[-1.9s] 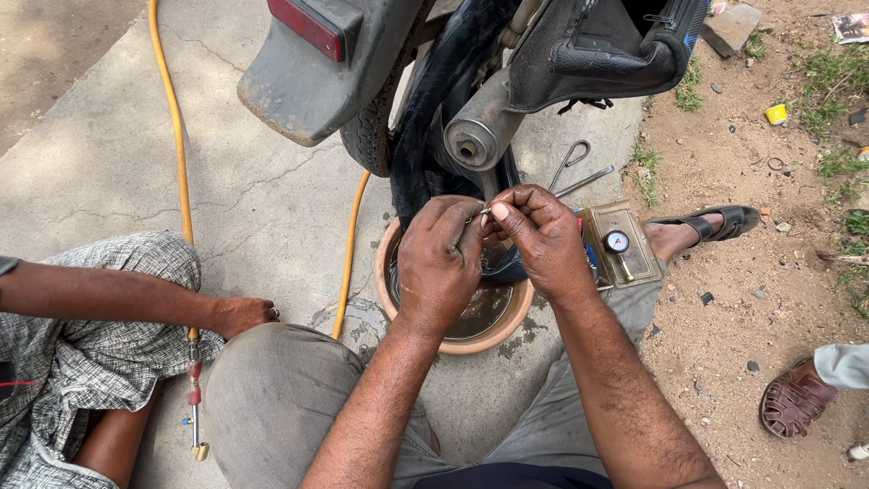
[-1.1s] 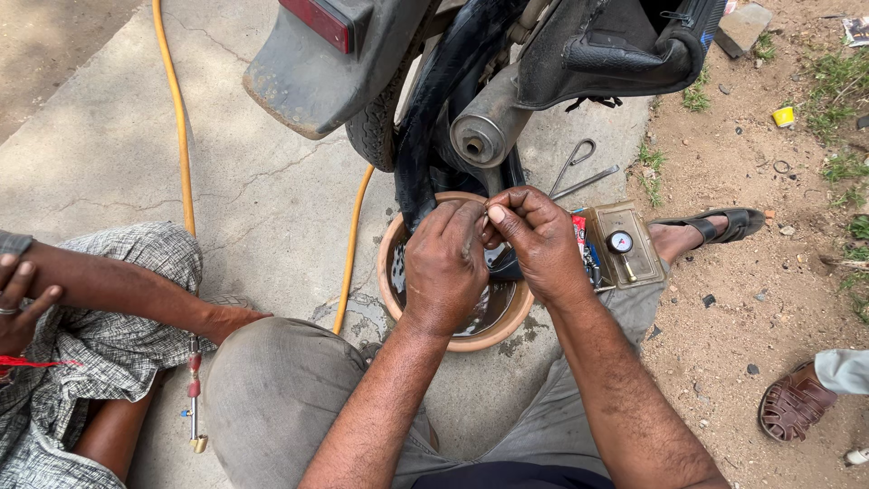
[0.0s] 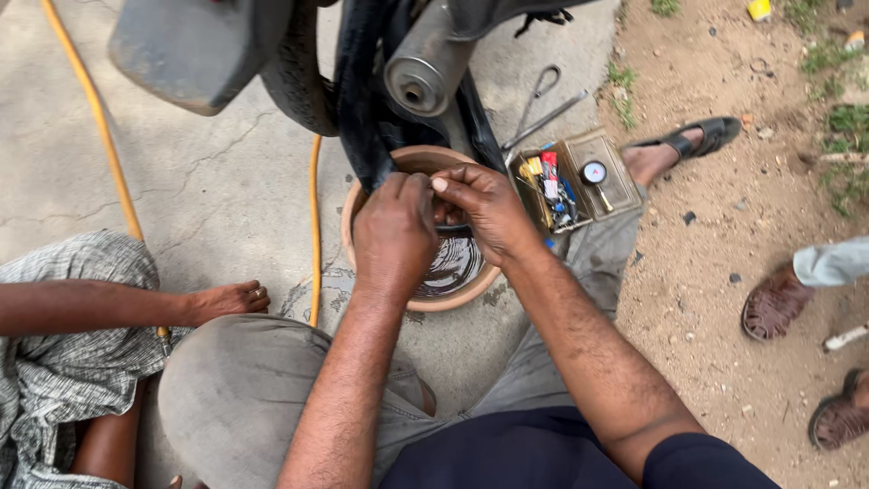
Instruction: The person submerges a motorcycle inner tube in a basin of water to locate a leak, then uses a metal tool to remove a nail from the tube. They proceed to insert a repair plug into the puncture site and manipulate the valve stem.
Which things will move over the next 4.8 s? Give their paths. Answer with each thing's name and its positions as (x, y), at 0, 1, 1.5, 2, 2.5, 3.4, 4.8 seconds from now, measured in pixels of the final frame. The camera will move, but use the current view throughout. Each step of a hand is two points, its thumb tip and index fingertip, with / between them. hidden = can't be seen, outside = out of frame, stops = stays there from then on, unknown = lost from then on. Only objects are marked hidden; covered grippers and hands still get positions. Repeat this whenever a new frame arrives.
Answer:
black rubber inner tube: (358, 122) (358, 122) (358, 122) (459, 219) (449, 200) (359, 51) (393, 69)
round terracotta-colored basin: (434, 244) (434, 244) (434, 244) (434, 244) (434, 244) (434, 244) (464, 252)
left hand: (423, 193)/(420, 184) (460, 246)/(448, 249) (514, 263)/(505, 263) (407, 230)/(400, 235) (410, 222)/(390, 187) (325, 86)/(313, 82) (384, 237)/(379, 241)
right hand: (439, 183)/(435, 184) (493, 243)/(490, 237) (535, 247)/(533, 252) (502, 225)/(499, 232) (510, 175)/(502, 172) (419, 102)/(410, 105) (536, 262)/(532, 248)

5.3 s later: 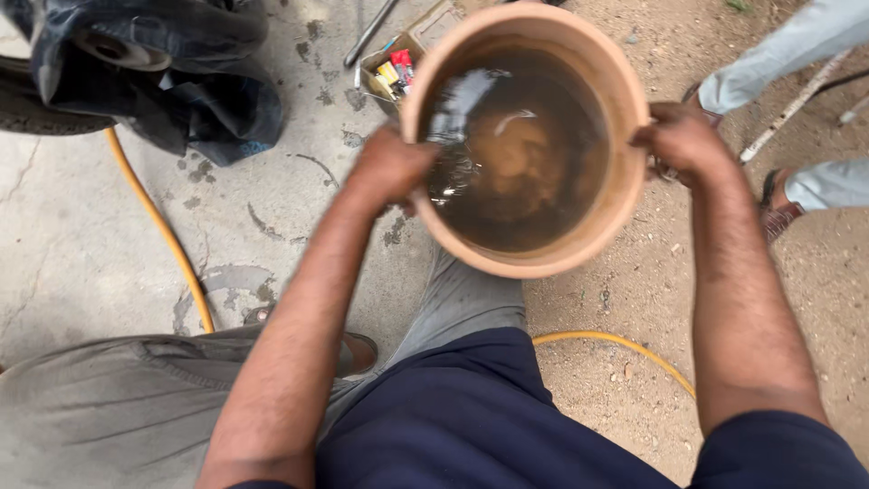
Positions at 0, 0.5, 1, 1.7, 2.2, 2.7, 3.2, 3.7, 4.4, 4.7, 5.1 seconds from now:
black rubber inner tube: (136, 27) (136, 27) (136, 27) (136, 27) (136, 27) (136, 27) (136, 27) (136, 27) (136, 27) (136, 27) (122, 8)
round terracotta-colored basin: (524, 140) (618, 253) (604, 263) (584, 196) stops
motorcycle rear wheel with tire: (34, 102) (34, 102) (34, 102) (34, 102) (34, 102) (34, 102) outside outside outside outside outside
left hand: (433, 148)/(419, 147) (574, 242)/(544, 220) (575, 241)/(544, 220) (254, 224)/(220, 176) outside outside (42, 89)/outside outside outside outside outside
right hand: (636, 135)/(635, 116) (685, 270)/(683, 254) (668, 279)/(681, 265) (516, 219)/(523, 165) (531, 183)/(520, 145) (401, 142)/(377, 88) (507, 111)/(505, 109) (496, 67)/(496, 74) (445, 151)/(449, 159) outside (229, 9)/outside

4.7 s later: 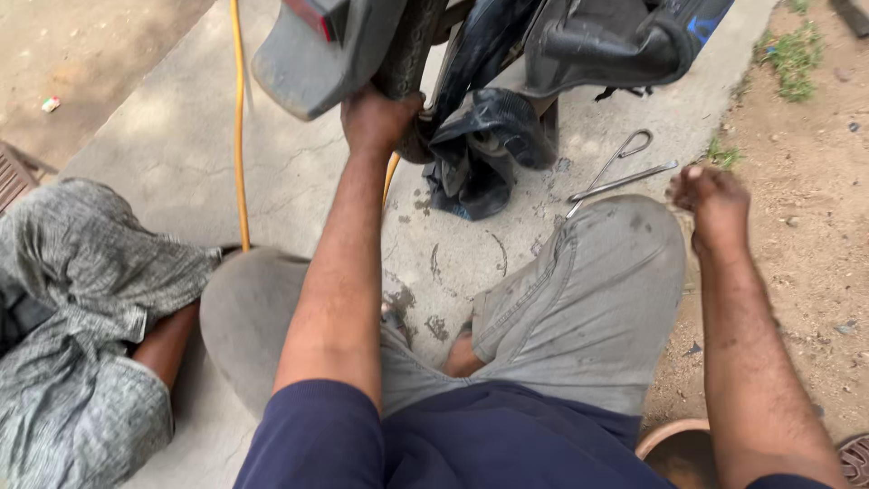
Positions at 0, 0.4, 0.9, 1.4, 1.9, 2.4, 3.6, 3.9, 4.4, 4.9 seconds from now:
black rubber inner tube: (492, 115) (499, 111) (514, 112) (530, 210) (662, 186) (550, 225) (561, 195) stops
motorcycle rear wheel with tire: (411, 54) (417, 55) (452, 28) (452, 28) (452, 28) (452, 28) (411, 65) (413, 69) (420, 77) (399, 41)
left hand: (423, 94)/(370, 62) (418, 101)/(373, 75) (448, 163)/(412, 147) (488, 217)/(475, 214) (623, 239)/(626, 212) (404, 219)/(395, 216) (356, 121)/(359, 130) (367, 129)/(369, 133) (361, 149)/(361, 133) (343, 132)/(353, 129)
right hand: (685, 175)/(679, 176) (560, 169)/(569, 157) (550, 151)/(559, 120) (617, 216)/(614, 188) (759, 145)/(746, 140) (654, 218)/(645, 222) (420, 138)/(418, 145) (428, 124)/(422, 130) (422, 133)/(430, 155) outside

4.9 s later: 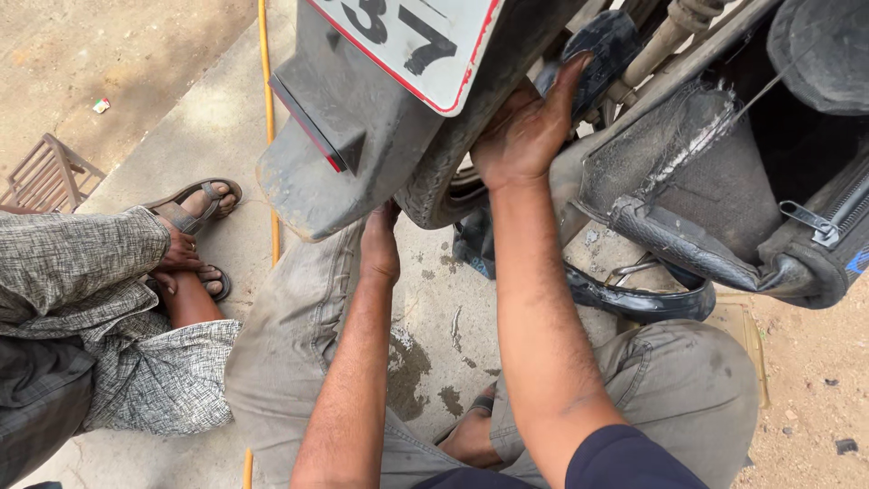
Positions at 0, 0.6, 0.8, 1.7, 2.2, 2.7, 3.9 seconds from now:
motorcycle rear wheel with tire: (455, 156) (465, 162) (471, 159) (475, 159) (465, 142) (462, 153) (473, 189)
dark cloth rag: (474, 244) (474, 244) (474, 244) (474, 244) (474, 244) (474, 244) (490, 255)
left hand: (378, 196)/(390, 185) (399, 208)/(405, 197) (389, 210)/(387, 189) (406, 212)/(408, 190) (391, 189)/(404, 173) (393, 198)/(391, 180) (425, 192)/(425, 180)
right hand: (580, 75)/(496, 43) (462, 189)/(467, 205) (478, 179)/(463, 191) (478, 186)/(470, 210) (540, 109)/(465, 93) (478, 186)/(458, 200) (470, 242)/(501, 214)

